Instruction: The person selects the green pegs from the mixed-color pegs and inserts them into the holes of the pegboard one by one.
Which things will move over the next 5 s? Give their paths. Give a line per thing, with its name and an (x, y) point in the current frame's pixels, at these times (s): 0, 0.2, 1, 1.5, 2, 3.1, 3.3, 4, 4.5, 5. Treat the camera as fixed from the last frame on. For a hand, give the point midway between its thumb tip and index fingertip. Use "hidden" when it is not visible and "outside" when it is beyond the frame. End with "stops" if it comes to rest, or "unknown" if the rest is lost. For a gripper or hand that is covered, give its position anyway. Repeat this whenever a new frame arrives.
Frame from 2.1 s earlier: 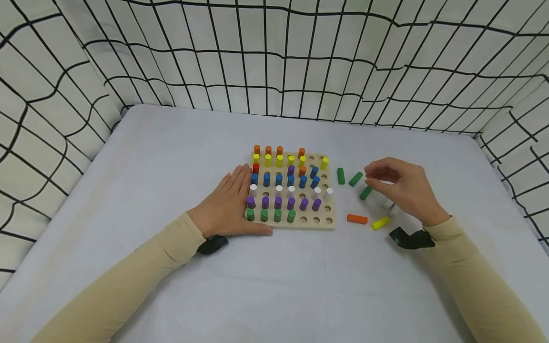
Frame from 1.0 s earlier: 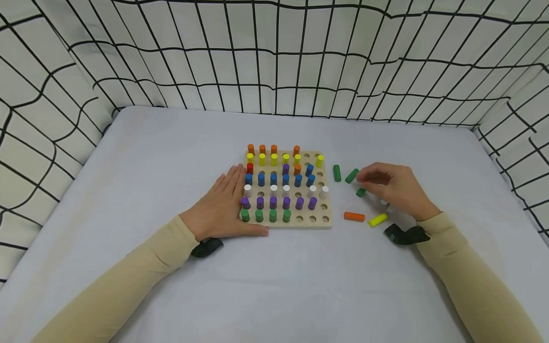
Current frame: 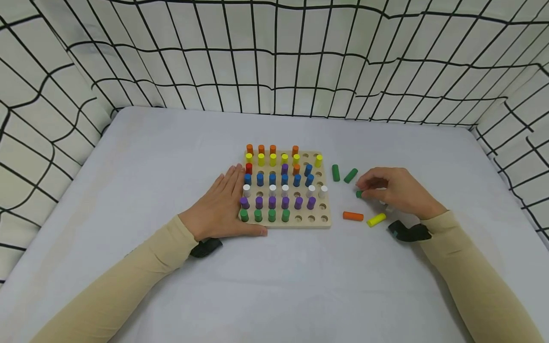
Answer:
green peg: (359, 193) (359, 194) (360, 197) (360, 199) (357, 198) (349, 193) (348, 193) (340, 199) (327, 200) (312, 196)
right hand: (349, 192) (348, 192) (345, 199) (345, 202) (343, 202) (336, 200) (336, 200) (329, 204) (318, 206) (303, 200)

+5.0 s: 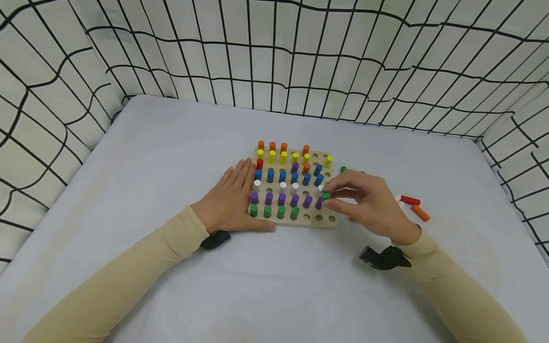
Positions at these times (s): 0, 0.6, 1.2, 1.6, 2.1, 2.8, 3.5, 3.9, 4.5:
green peg: (326, 195) (316, 196) (312, 200) (311, 205) (309, 210) stops
right hand: (315, 199) (305, 199) (302, 202) (301, 206) (300, 211) (298, 214) (297, 216) (297, 216) (309, 205)

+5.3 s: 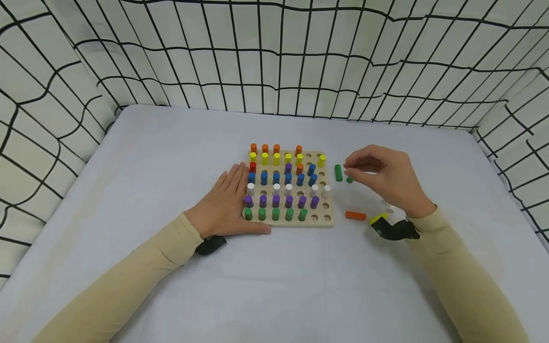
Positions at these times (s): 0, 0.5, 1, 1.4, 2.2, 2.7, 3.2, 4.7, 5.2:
right hand: (336, 170) (344, 163) (341, 166) (339, 171) (340, 176) (340, 179) stops

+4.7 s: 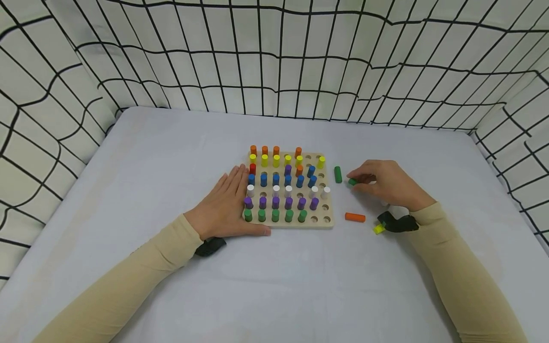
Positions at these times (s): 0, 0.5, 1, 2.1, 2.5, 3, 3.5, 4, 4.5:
green peg: (353, 182) (350, 181) (346, 180) (328, 197) (325, 200) (322, 207) (318, 212) stops
right hand: (341, 183) (338, 183) (334, 183) (318, 198) (314, 201) (311, 208) (309, 212) stops

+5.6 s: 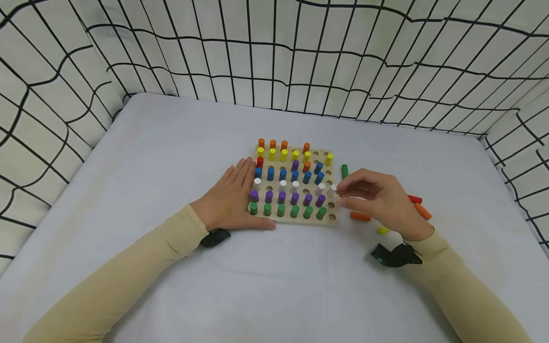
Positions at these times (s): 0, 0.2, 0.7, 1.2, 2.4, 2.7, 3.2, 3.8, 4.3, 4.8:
right hand: (328, 195) (331, 188) (340, 166) (344, 153) (337, 158) (334, 162) (333, 167) (332, 172) (335, 174) (336, 177)

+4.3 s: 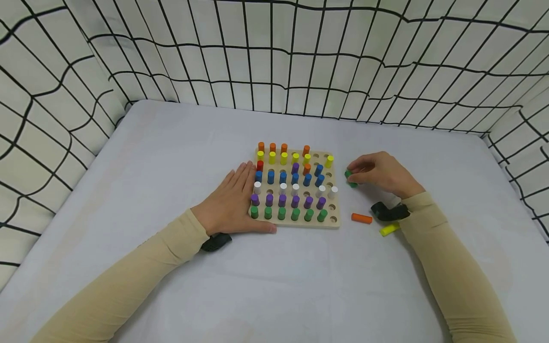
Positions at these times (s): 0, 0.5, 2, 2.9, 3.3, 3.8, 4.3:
green peg: (350, 177) (350, 178) (356, 174) (357, 186) (353, 194) (348, 202) (344, 204)
right hand: (336, 175) (336, 179) (343, 174) (346, 188) (343, 196) (338, 203) (334, 204)

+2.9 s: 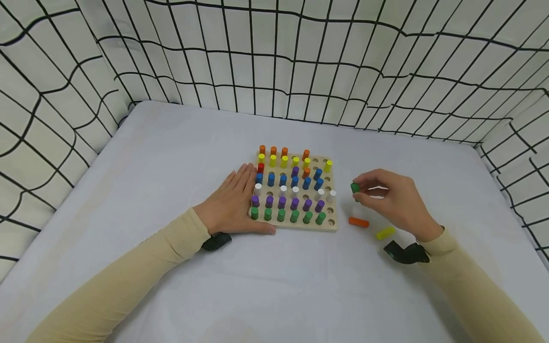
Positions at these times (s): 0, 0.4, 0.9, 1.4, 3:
green peg: (355, 190) (352, 197) (346, 205) (342, 207) (334, 216)
right hand: (345, 191) (341, 199) (336, 206) (333, 207) (324, 217)

